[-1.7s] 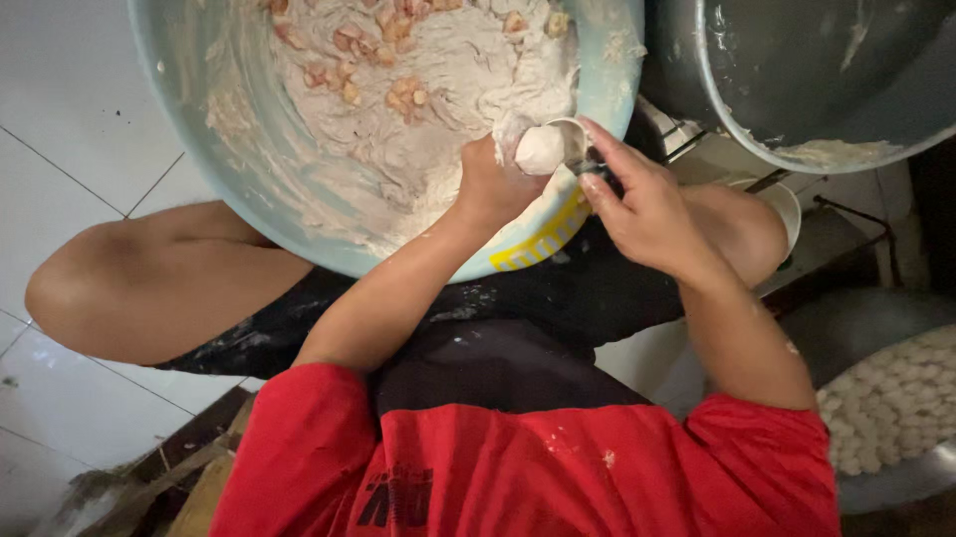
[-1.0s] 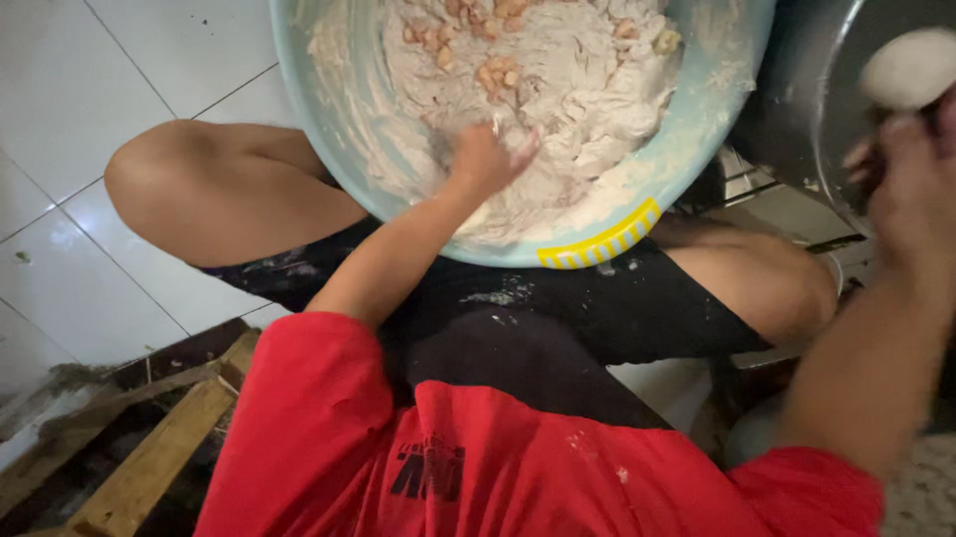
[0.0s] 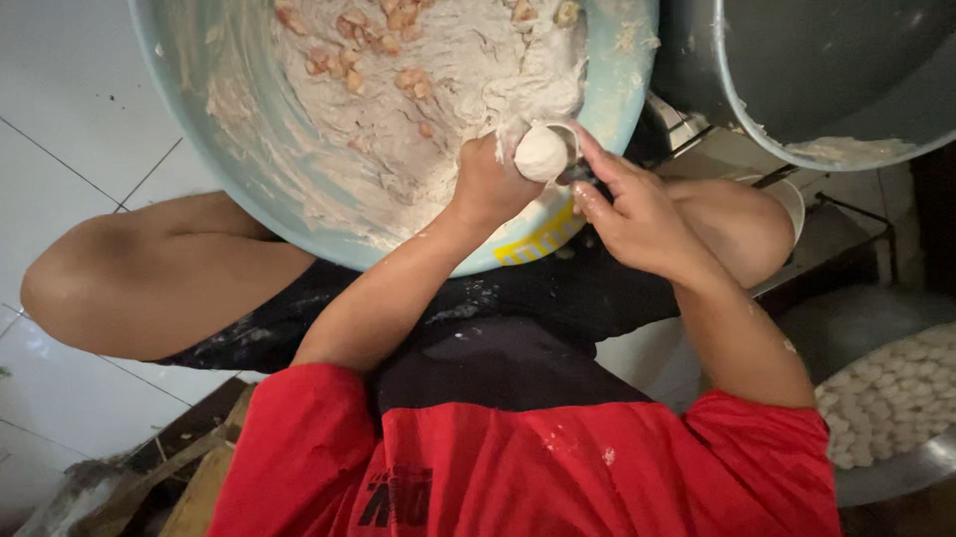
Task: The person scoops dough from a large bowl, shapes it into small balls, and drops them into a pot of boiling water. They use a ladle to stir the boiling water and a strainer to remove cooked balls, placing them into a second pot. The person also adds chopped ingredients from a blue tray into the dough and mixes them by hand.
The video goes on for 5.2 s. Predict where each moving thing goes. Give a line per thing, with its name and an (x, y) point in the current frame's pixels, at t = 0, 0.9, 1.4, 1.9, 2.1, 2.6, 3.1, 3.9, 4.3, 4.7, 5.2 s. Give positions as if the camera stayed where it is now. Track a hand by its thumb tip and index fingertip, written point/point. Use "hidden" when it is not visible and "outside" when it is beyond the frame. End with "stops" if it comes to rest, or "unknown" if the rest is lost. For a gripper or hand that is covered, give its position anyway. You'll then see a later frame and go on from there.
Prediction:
small metal scoop with dark handle: (568, 149) (868, 2) (692, 125) (604, 180) (613, 168) (864, 44) (874, 39) (787, 105) (690, 126) (583, 166) (697, 173)
white dough ball: hidden hidden (551, 147) (588, 173) (599, 160) (589, 118) stops
white dough ball: hidden hidden hidden hidden hidden hidden hidden (473, 89) (542, 121) (555, 169) (694, 142)
left hand: (559, 153)/(542, 129) (508, 77)/(468, 91) (570, 156)/(555, 137) (582, 177)/(571, 153) (559, 169)/(534, 142) (490, 154)/(482, 140) (509, 134)/(516, 121) (498, 87)/(472, 77) (556, 132)/(545, 113) (573, 179)/(557, 152) (524, 168)/(491, 148)
right hand: (577, 190)/(574, 122) (861, 33)/(861, 22) (698, 168)/(708, 140) (602, 197)/(588, 156) (609, 180)/(595, 143) (830, 95)/(854, 64) (846, 103)/(866, 80) (769, 158)/(808, 130) (688, 168)/(700, 141) (597, 205)/(591, 146) (706, 177)/(696, 140)

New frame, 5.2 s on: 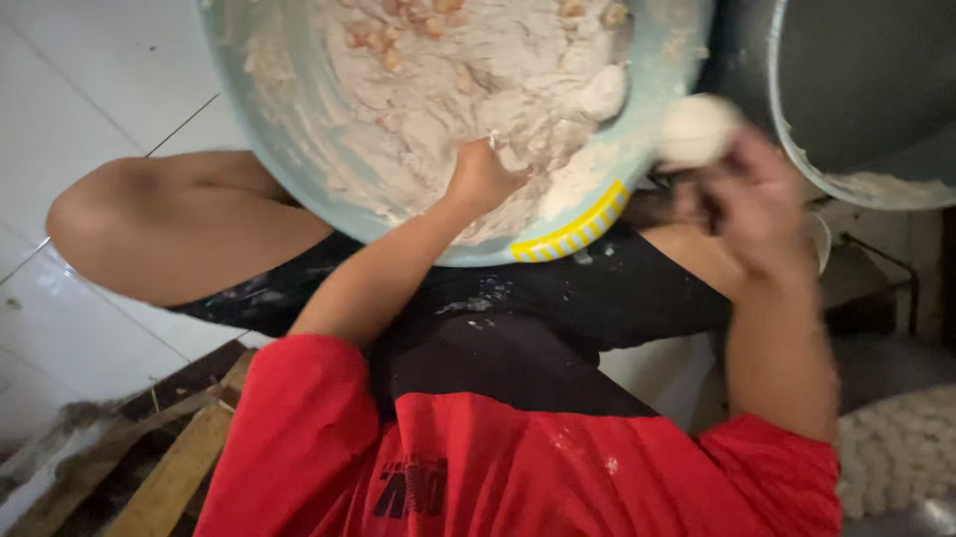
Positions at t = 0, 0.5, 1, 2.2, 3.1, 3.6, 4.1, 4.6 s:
small metal scoop with dark handle: (699, 161) (835, 56) (584, 136) (859, 12) (608, 160) (612, 165) (747, 55) (897, 38)
white dough ball: hidden (510, 132) (537, 148) hidden hidden hidden hidden hidden
white dough ball: hidden hidden hidden (463, 99) (573, 153) (594, 146) (543, 119) hidden
left hand: (532, 164)/(500, 145) (528, 140)/(516, 130) (563, 152)/(546, 125) (483, 100)/(470, 96) (579, 160)/(571, 132) (526, 179)/(493, 181) (528, 188)/(513, 158) (566, 145)/(549, 129)
right hand: (707, 165)/(697, 130) (841, 95)/(856, 61) (607, 177)/(604, 115) (856, 48)/(866, 36) (604, 173)/(589, 134) (623, 164)/(601, 137) (745, 115)/(770, 73) (863, 116)/(887, 89)

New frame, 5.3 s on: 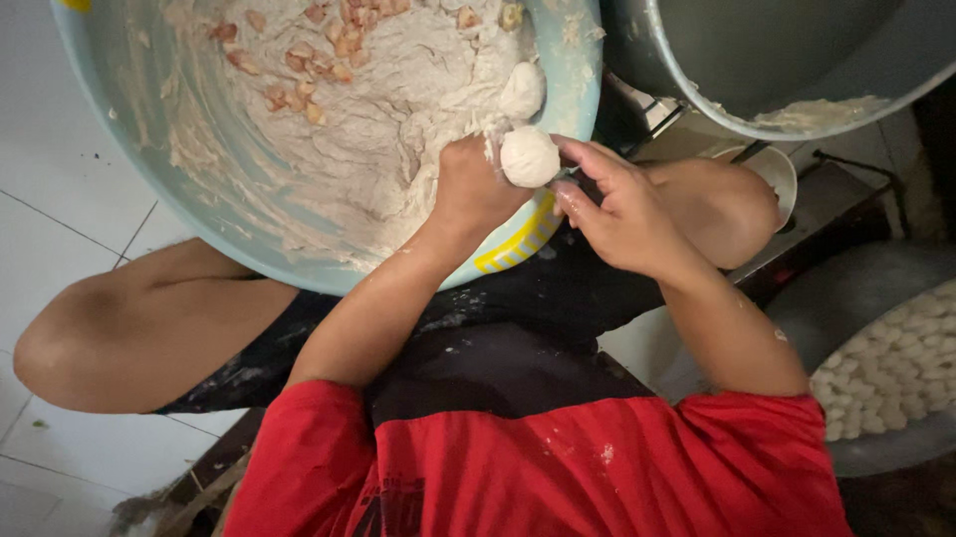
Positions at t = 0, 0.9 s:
small metal scoop with dark handle: (565, 173) outside
right hand: (560, 190)/(548, 142) (819, 17)/outside

